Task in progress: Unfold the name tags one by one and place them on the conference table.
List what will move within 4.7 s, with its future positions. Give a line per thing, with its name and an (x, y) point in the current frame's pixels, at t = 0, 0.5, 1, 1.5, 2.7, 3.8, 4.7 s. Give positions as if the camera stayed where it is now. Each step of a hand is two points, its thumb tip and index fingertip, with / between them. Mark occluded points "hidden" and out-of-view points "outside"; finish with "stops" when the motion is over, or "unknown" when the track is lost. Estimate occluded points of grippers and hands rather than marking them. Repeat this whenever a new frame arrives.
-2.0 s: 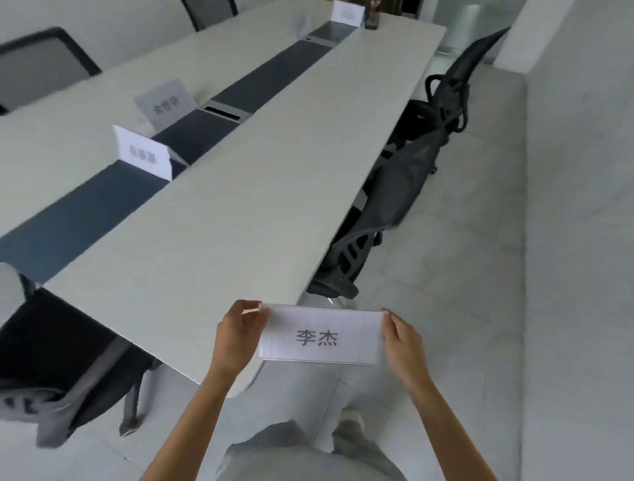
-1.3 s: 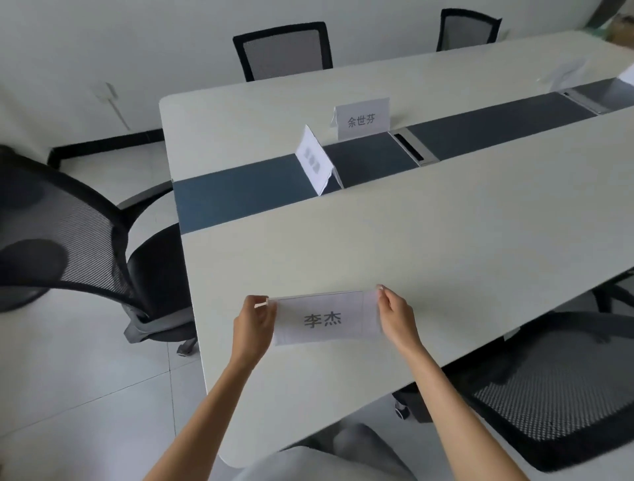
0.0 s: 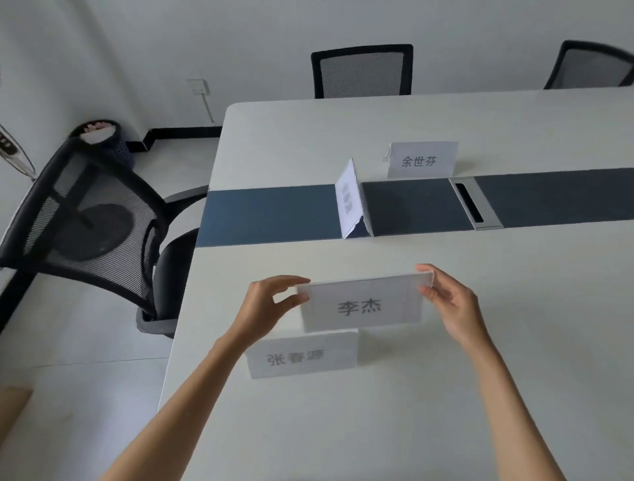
white folded name tag reading 李杰: (363, 303) (425, 319) (422, 323) (441, 281) (451, 246) stops
white folded name tag reading 张春源: (302, 355) (302, 355) (302, 355) (302, 355) (302, 355) (293, 371) outside
left hand: (308, 296)/(311, 283) (387, 301)/(387, 293) (377, 301)/(388, 297) (405, 279)/(403, 257) (362, 257)/(377, 255) (200, 420)/(217, 408) outside
right hand: (418, 287)/(415, 268) (476, 312)/(475, 295) (478, 335)/(484, 312) (495, 293)/(496, 262) (421, 297)/(428, 276) (313, 403)/(315, 383) outside

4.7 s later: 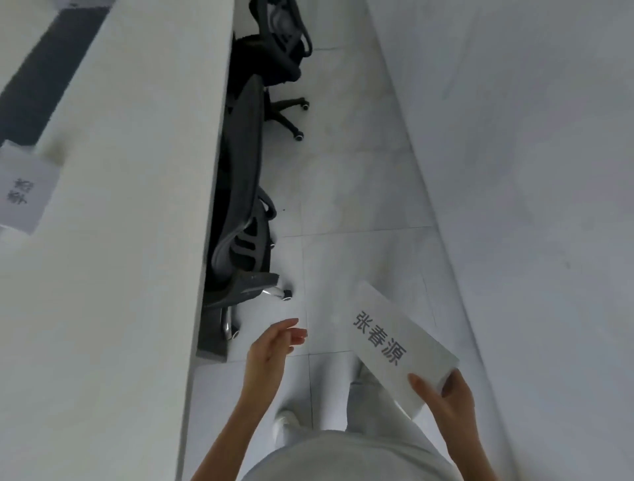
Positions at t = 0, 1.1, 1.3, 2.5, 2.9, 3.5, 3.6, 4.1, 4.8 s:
white folded name tag reading 张春源: (394, 345) (422, 44) (396, 19) outside outside outside outside outside outside
left hand: (286, 333)/(301, 324) (353, 57)/(364, 45) (339, 35)/(348, 23) outside outside (148, 1)/(149, 4) (149, 2)/(151, 4) (146, 9)/(148, 7) (134, 3)/(120, 2)
right hand: (405, 381)/(419, 365) (430, 81)/(437, 80) (404, 44)/(410, 51) outside outside outside outside outside outside

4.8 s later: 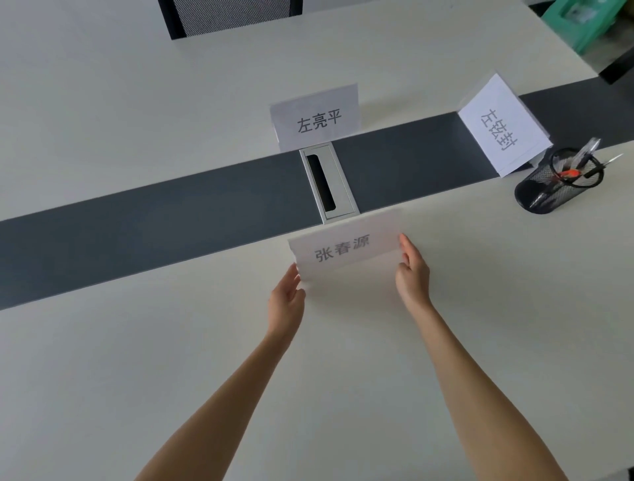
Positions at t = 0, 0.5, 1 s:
white folded name tag reading 张春源: (346, 245) (356, 232) (356, 231)
left hand: (298, 295)/(298, 262) (311, 280)/(307, 246) (305, 283)/(299, 256)
right hand: (407, 272)/(402, 237) (413, 259)/(410, 232) (408, 271)/(413, 238)

